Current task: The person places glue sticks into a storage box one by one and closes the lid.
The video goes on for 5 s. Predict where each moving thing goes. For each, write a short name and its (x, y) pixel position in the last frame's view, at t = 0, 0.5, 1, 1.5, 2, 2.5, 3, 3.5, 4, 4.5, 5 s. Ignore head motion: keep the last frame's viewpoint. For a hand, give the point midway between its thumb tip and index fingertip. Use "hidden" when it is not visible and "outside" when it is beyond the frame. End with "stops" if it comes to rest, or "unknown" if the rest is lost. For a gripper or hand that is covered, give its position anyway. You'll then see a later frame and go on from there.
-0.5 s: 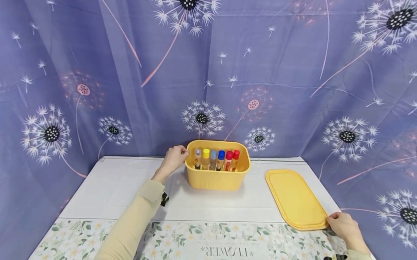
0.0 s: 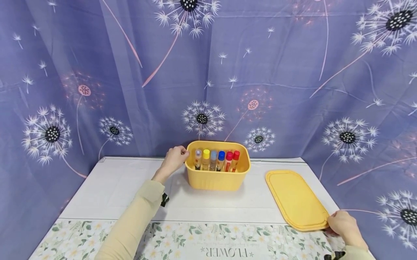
yellow plastic box lid: (295, 198) (297, 197) (297, 195) (304, 191) (307, 183) (309, 168) (289, 153) (263, 156) (256, 156) (255, 149) (242, 145)
left hand: (190, 153) (190, 154) (190, 153) (190, 153) (189, 148) (196, 143) (215, 143) (225, 140) (221, 147) (217, 145) (209, 143)

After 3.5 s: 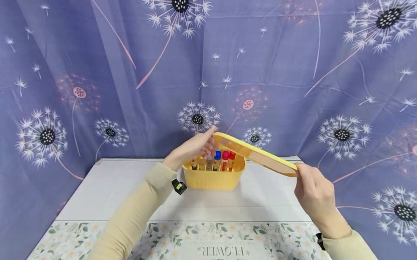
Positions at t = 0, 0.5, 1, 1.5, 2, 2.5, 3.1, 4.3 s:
yellow plastic box lid: (256, 155) (249, 155) (249, 148) (236, 145) (223, 143) (217, 146) (214, 152) (214, 154)
left hand: (219, 139) (216, 147) (212, 145) (204, 143) (195, 143) (188, 144) (187, 150) (187, 150)
right hand: (301, 168) (295, 167) (298, 155) (273, 146) (257, 144) (249, 146) (245, 154) (244, 156)

